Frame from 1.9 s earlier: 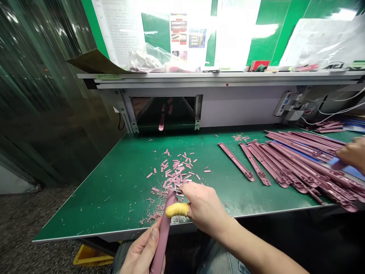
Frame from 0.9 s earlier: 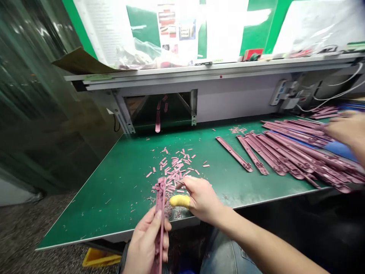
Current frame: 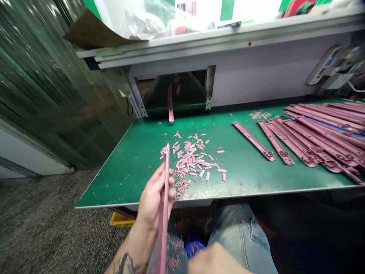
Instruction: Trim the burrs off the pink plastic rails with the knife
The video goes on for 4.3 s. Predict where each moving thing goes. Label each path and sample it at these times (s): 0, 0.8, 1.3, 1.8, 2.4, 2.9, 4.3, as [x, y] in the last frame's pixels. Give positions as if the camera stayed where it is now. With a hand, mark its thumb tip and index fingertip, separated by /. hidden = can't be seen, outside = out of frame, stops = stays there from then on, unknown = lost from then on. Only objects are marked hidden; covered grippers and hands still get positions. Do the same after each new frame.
pink plastic rail: [164, 209] [175, 206] [118, 190] [82, 208] [143, 200] [130, 185] [169, 219]
red-handled trimming knife: [192, 183] [189, 201] [178, 235] [178, 224] [216, 215] [192, 208] [189, 207]
left hand: [167, 173]/[168, 164] [173, 202]/[178, 192] [108, 183]/[117, 166] [97, 247]/[91, 186] [163, 205]/[156, 191] [151, 208]/[176, 200] [172, 224]/[176, 196]

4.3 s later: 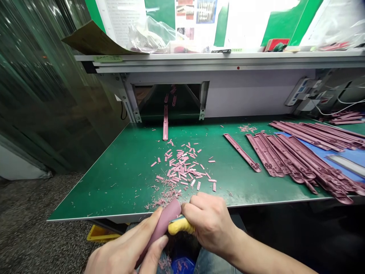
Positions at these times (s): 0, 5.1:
pink plastic rail: [158, 232] [245, 159]
red-handled trimming knife: [179, 218] [189, 185]
right hand: [180, 215]/[191, 220] [189, 195]/[180, 189]

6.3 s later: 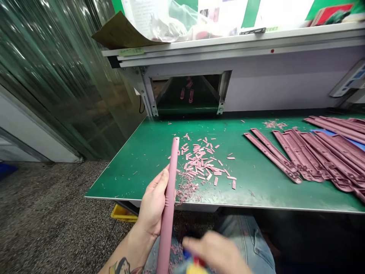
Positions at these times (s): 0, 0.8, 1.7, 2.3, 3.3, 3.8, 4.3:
pink plastic rail: [169, 205] [193, 207] [185, 220] [167, 207] [188, 208] [188, 210] [141, 200]
red-handled trimming knife: hidden [213, 162] [202, 182] [188, 261] [205, 182] [203, 185] [200, 234]
left hand: [168, 168]/[174, 165] [193, 194]/[196, 187] [192, 202]/[192, 192] [173, 162]/[174, 156] [184, 206]/[186, 191] [186, 207]/[185, 191] [137, 206]/[149, 185]

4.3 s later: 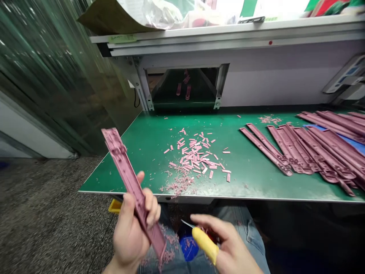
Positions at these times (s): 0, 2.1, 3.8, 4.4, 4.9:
pink plastic rail: [135, 194] [153, 175] hidden [168, 189] [171, 190]
red-handled trimming knife: [193, 227] [226, 197] [238, 180] [177, 236] [181, 244]
left hand: [129, 201]/[142, 179] [163, 202]/[189, 197] unknown
right hand: [193, 241]/[188, 227] [217, 209]/[205, 206] [221, 176]/[215, 185] [169, 259]/[186, 244] [170, 267]/[185, 249]

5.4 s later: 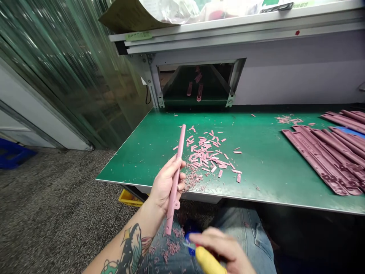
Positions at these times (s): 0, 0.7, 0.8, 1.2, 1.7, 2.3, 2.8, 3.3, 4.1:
pink plastic rail: [176, 180] [188, 180] [196, 178] [239, 167] [305, 153] [297, 153] stops
red-handled trimming knife: [195, 247] [222, 205] [214, 200] [264, 190] [327, 169] [281, 154] [281, 158] stops
pile of pink plastic scraps: [205, 155] [205, 155] [205, 155] [205, 155] [208, 152] [204, 151] [200, 150] [193, 150] [181, 148]
left hand: [182, 159]/[182, 155] [204, 166]/[195, 152] [206, 164]/[198, 150] [220, 199]/[219, 213] [202, 161]/[188, 143] [210, 134]/[210, 128] [173, 145]/[175, 134] [175, 162]/[170, 139] [142, 170]/[138, 150]
right hand: [197, 259]/[187, 237] [202, 207]/[198, 198] [199, 200]/[194, 195] [242, 184]/[233, 183] [317, 175]/[314, 164] [282, 161]/[279, 154] [206, 140]/[215, 132] [199, 129]/[203, 123] [187, 160]/[185, 138]

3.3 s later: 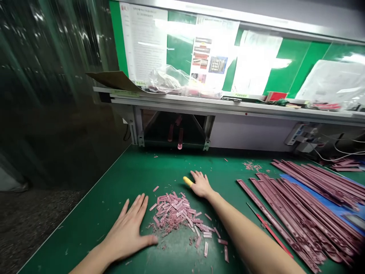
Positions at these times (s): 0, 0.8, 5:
pink plastic rail: [181, 138] [181, 138] [143, 242]
red-handled trimming knife: [269, 230] [269, 230] [202, 232]
pile of pink plastic scraps: [176, 215] [163, 211] hidden
left hand: [153, 234]/[149, 195] [100, 265]/[102, 225] [151, 261]/[149, 229]
right hand: [181, 183]/[185, 173] [168, 226]/[167, 194] [197, 230]/[188, 224]

